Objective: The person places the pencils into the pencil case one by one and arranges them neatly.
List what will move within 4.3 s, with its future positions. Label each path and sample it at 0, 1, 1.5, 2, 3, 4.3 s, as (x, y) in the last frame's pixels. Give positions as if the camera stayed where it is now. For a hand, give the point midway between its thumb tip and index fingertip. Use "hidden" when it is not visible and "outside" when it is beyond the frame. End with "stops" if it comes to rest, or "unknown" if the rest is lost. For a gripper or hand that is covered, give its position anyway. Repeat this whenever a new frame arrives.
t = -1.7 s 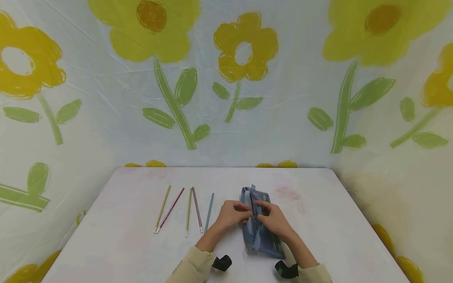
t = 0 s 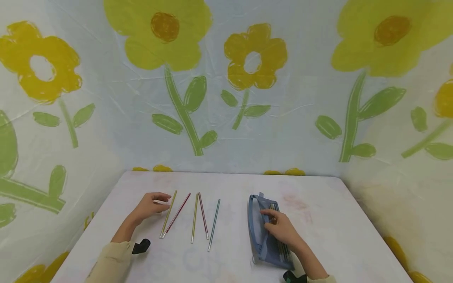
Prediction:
yellow pencil: (168, 214) (167, 213) (184, 211) (228, 219) (247, 222) (248, 220)
blue mesh pencil case: (270, 233) (273, 232) (272, 233) (270, 233) (265, 232) (259, 229)
left hand: (177, 203) (178, 208) (194, 203) (237, 212) (256, 215) (258, 218)
right hand: (270, 219) (274, 220) (273, 218) (270, 219) (264, 218) (260, 215)

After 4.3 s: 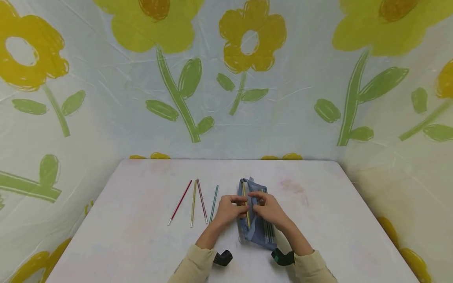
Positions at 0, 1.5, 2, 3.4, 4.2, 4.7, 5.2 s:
red pencil: (180, 202) (180, 202) (180, 202) (177, 201) (203, 204) (224, 205) (240, 210)
left hand: (256, 204) (189, 190) (189, 200) (187, 198) (212, 200) (234, 202) (249, 207)
right hand: (259, 201) (266, 204) stops

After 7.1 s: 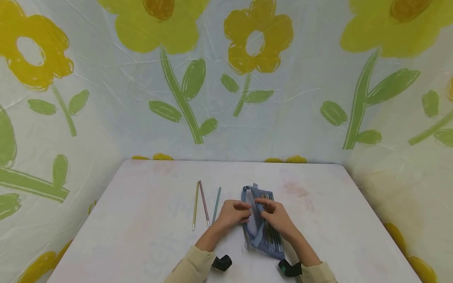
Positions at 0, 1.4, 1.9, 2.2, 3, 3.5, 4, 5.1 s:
yellow pencil: (195, 205) (195, 205) (195, 206) (193, 208) (223, 209) (240, 213) (244, 216) (253, 214)
left hand: (258, 211) (206, 203) (206, 205) (204, 206) (233, 206) (250, 212) (254, 214) (261, 211)

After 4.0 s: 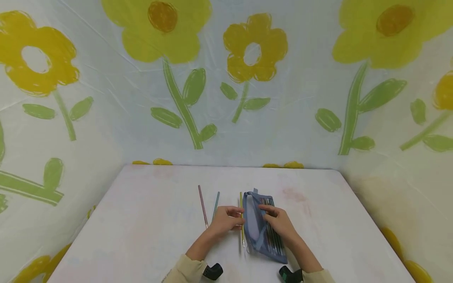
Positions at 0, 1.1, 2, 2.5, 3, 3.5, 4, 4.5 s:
yellow pencil: (242, 219) (251, 217) (257, 217) hidden hidden hidden hidden hidden
left hand: (253, 217) (259, 214) (260, 218) (240, 212) (211, 199) stops

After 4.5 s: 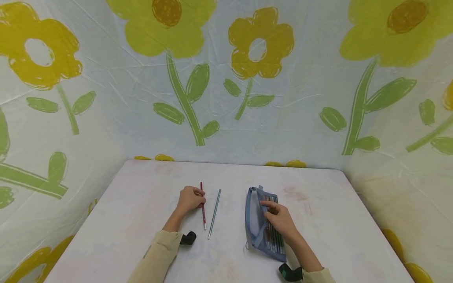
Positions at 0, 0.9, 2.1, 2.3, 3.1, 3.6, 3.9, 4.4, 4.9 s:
red pencil: (203, 206) (220, 210) (250, 214) (251, 216) (253, 219) (255, 219) (254, 219) (256, 217) (261, 211)
left hand: (212, 198) (230, 201) (258, 204) (260, 206) (262, 209) (263, 209) (263, 210) (265, 209) (257, 207)

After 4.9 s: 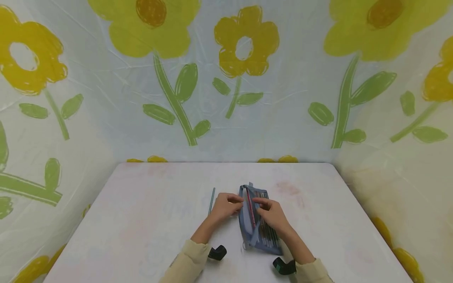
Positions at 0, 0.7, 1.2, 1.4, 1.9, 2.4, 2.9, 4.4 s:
blue pencil: (210, 208) (210, 208) (208, 211) (207, 212) (212, 209) (222, 209) (235, 208) (250, 212)
left hand: (250, 203) (218, 204) (219, 208) (219, 207) (223, 204) (234, 204) (245, 203) (260, 211)

